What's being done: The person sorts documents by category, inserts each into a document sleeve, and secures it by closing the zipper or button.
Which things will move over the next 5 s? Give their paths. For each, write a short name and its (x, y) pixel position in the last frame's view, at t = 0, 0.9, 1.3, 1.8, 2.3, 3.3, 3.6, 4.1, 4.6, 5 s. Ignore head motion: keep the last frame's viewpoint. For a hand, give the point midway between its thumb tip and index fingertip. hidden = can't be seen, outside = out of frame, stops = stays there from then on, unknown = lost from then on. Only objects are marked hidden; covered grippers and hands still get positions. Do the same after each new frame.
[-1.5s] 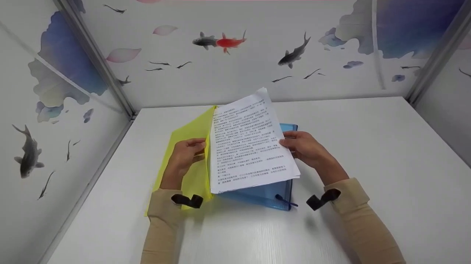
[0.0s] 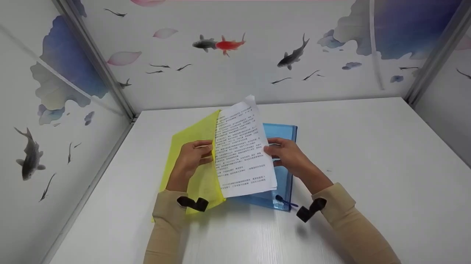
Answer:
yellow zipper document pouch: (191, 163) (195, 164) (195, 164) (198, 165) (200, 165) (203, 164) (203, 165) stops
printed white paper sheets: (238, 152) (226, 156) (223, 158) (222, 161) (220, 162) (213, 162) (211, 162) stops
left hand: (217, 145) (222, 145) (222, 145) (223, 145) (224, 145) (224, 144) (222, 144) (223, 144) (225, 144) (228, 147)
right hand: (266, 145) (251, 151) (243, 151) (238, 153) (233, 155) (230, 151) (238, 135) (243, 117) (238, 111) (236, 113)

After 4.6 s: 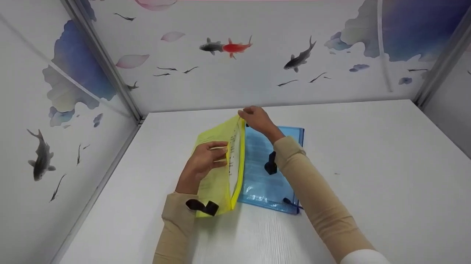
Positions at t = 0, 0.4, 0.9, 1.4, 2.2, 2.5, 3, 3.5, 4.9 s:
yellow zipper document pouch: (212, 167) (213, 168) (214, 169) (213, 169) (214, 167) (214, 166) (218, 161) (221, 158) hidden
left hand: (232, 147) (235, 149) (246, 157) (257, 136) (257, 134) (257, 138) (255, 150) (251, 165) unknown
right hand: (244, 113) (243, 115) (246, 118) (249, 119) (247, 117) (249, 114) (250, 111) (254, 109) unknown

